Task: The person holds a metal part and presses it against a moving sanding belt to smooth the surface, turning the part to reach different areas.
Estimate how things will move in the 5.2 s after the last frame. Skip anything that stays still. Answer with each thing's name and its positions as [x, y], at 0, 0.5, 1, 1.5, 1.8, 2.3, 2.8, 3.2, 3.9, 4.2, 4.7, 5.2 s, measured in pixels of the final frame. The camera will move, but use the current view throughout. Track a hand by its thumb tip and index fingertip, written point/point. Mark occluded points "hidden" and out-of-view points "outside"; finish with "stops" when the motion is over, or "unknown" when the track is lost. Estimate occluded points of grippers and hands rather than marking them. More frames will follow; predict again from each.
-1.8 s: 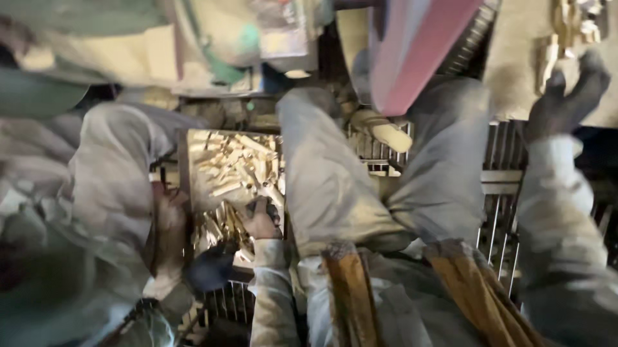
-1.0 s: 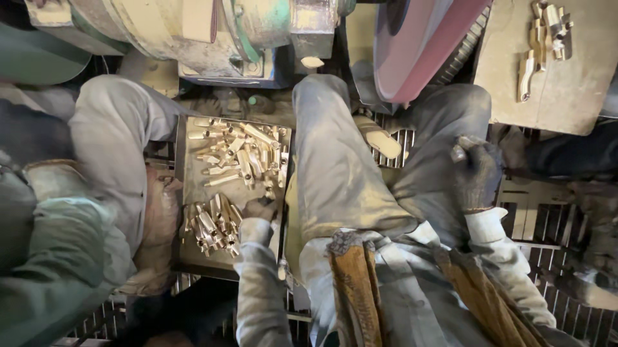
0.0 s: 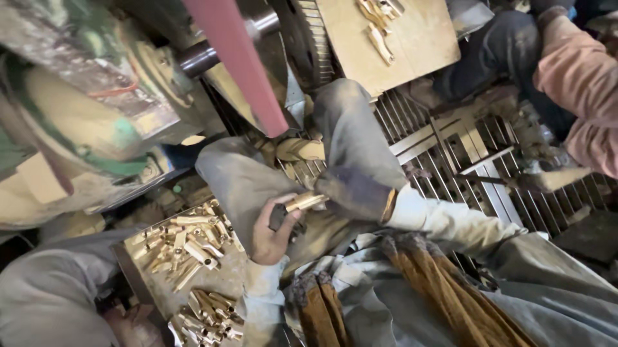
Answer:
brass lever handle: [305, 201] [300, 147] [293, 134] [294, 138] [291, 136] [287, 140] [290, 142] [298, 139] [317, 172] [302, 153] [294, 133] [296, 132]
left hand: [296, 212]/[291, 197] [287, 159]/[283, 148] [283, 142]/[280, 137] [284, 141]/[280, 136] [279, 147]/[274, 140] [278, 142]/[276, 142] [281, 147]/[275, 143] [285, 150]/[280, 146] [294, 187]/[291, 180] [291, 169]/[289, 165] [286, 143]/[284, 137] [285, 141]/[283, 136]
right hand: [323, 202]/[315, 188] [316, 150]/[310, 136] [309, 131]/[305, 121] [314, 128]/[306, 129] [305, 136]/[299, 120] [300, 129]/[296, 126] [307, 130]/[301, 123] [311, 143]/[309, 131] [335, 178]/[321, 165] [326, 145]/[313, 137] [306, 125]/[303, 121] [308, 126]/[301, 121]

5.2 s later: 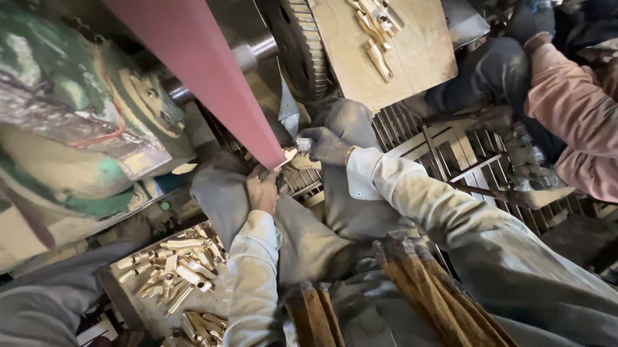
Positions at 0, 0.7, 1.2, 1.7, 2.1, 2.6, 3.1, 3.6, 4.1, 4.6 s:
brass lever handle: [288, 156] [306, 194] [284, 158] [294, 153] [297, 153] [302, 178] [278, 188] [274, 169] stops
left hand: [277, 167]/[274, 161] [286, 209]/[279, 198] [272, 170]/[272, 167] [276, 161]/[276, 158] [277, 160]/[281, 155] [281, 183]/[285, 180] [262, 205]/[258, 193] [259, 177]/[255, 178] [269, 170]/[259, 175] [275, 168]/[265, 170]
right hand: [301, 149]/[293, 145] [332, 185]/[320, 173] [305, 140]/[300, 141] [308, 142]/[303, 138] [310, 149]/[304, 137] [324, 179]/[319, 166] [299, 173]/[297, 167] [291, 148]/[288, 148] [289, 141]/[280, 142] [282, 142]/[275, 144]

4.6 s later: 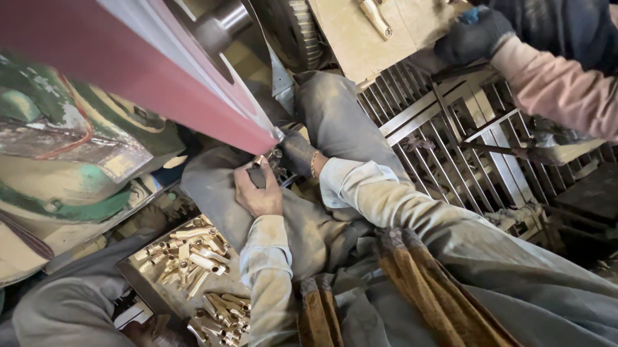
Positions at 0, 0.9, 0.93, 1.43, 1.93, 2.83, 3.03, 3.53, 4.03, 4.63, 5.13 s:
brass lever handle: [267, 154] [290, 270] [291, 272] [312, 283] [327, 274] [278, 162] [277, 152] [279, 142] [278, 150] [262, 206] [254, 165]
left hand: [264, 160]/[255, 163] [260, 273]/[250, 254] [257, 276]/[250, 255] [264, 274]/[271, 247] [290, 235]/[303, 226] [260, 180]/[258, 169] [254, 165]/[258, 158] [250, 151]/[260, 151] [259, 146]/[276, 149] [249, 216]/[240, 201] [241, 172]/[238, 169]
right hand: [272, 128]/[266, 131] [328, 227]/[318, 208] [331, 229]/[320, 206] [324, 258]/[307, 228] [312, 267]/[286, 235] [296, 152]/[285, 138] [291, 145]/[283, 134] [289, 140]/[286, 133] [283, 153]/[289, 140] [280, 190]/[270, 176] [270, 153]/[264, 150]

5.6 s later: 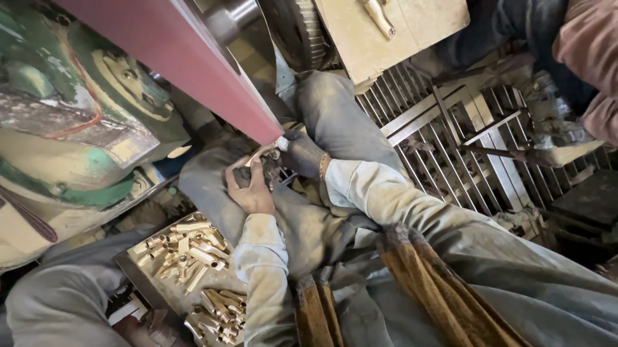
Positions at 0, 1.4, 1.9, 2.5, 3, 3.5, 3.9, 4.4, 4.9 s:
brass lever handle: [265, 150] [296, 209] [381, 90] outside outside stops
brass lever handle: hidden hidden hidden hidden [230, 271] [310, 210] [312, 181] [281, 143] [281, 137]
left hand: [255, 158]/[247, 158] [269, 238]/[264, 216] [236, 221]/[227, 210] [228, 218]/[222, 219] [244, 283]/[245, 275] [296, 254]/[292, 229] [290, 200]/[283, 186] [268, 158]/[265, 151] [270, 147]/[262, 140]
right hand: [274, 141]/[265, 138] [328, 221]/[314, 190] [381, 65]/[384, 65] outside [341, 171]/[328, 156] [322, 198]/[310, 192] [331, 179]/[320, 163] [300, 145]/[294, 132] [295, 134]/[290, 120]

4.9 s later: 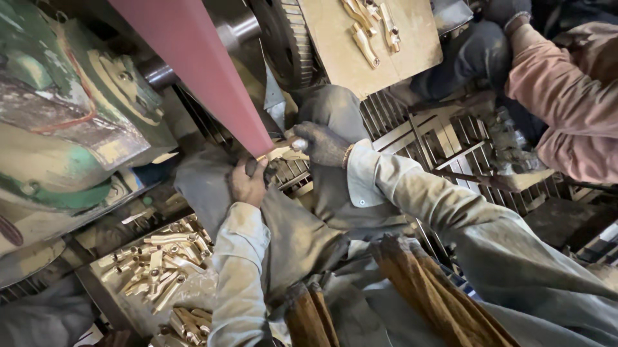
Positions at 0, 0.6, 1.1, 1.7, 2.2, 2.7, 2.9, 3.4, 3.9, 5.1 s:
brass lever handle: [277, 151] [279, 153] [274, 152] [278, 149] [277, 153] [309, 210] [303, 186] [278, 144] [279, 143] [276, 150]
left hand: [265, 160]/[257, 154] [266, 158]/[261, 154] [261, 166]/[254, 160] [262, 164]/[255, 158] [264, 162]/[257, 157] [291, 227]/[284, 215] [283, 206]/[279, 198] [268, 160]/[263, 153] [268, 156]/[265, 150] [265, 163]/[262, 159]
right hand: [292, 149]/[288, 135] [297, 144]/[292, 145] [290, 146]/[285, 136] [297, 151]/[285, 138] [305, 151]/[293, 148] [333, 203]/[325, 197] [321, 185]/[310, 174] [296, 135]/[287, 132] [294, 135]/[289, 134] [293, 130]/[289, 129]

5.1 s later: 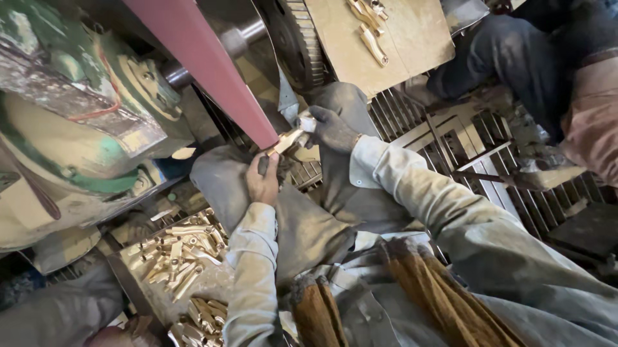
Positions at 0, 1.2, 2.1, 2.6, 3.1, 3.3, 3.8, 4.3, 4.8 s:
brass lever handle: [286, 142] [292, 141] [272, 160] [275, 149] [277, 148] [276, 147] [276, 148] [285, 189] [331, 238]
left hand: [276, 155]/[273, 151] [282, 150]/[287, 150] [256, 177]/[250, 167] [258, 158]/[257, 156] [265, 155]/[258, 154] [267, 153]/[260, 152] [271, 152]/[263, 152] [273, 202]/[266, 194] [305, 231]/[307, 211]
right hand: [302, 122]/[298, 122] [295, 124]/[299, 121] [295, 147]/[289, 137] [292, 132]/[289, 131] [290, 127]/[288, 129] [289, 124]/[286, 129] [283, 124]/[280, 131] [304, 169]/[297, 170] [320, 249]/[294, 222]

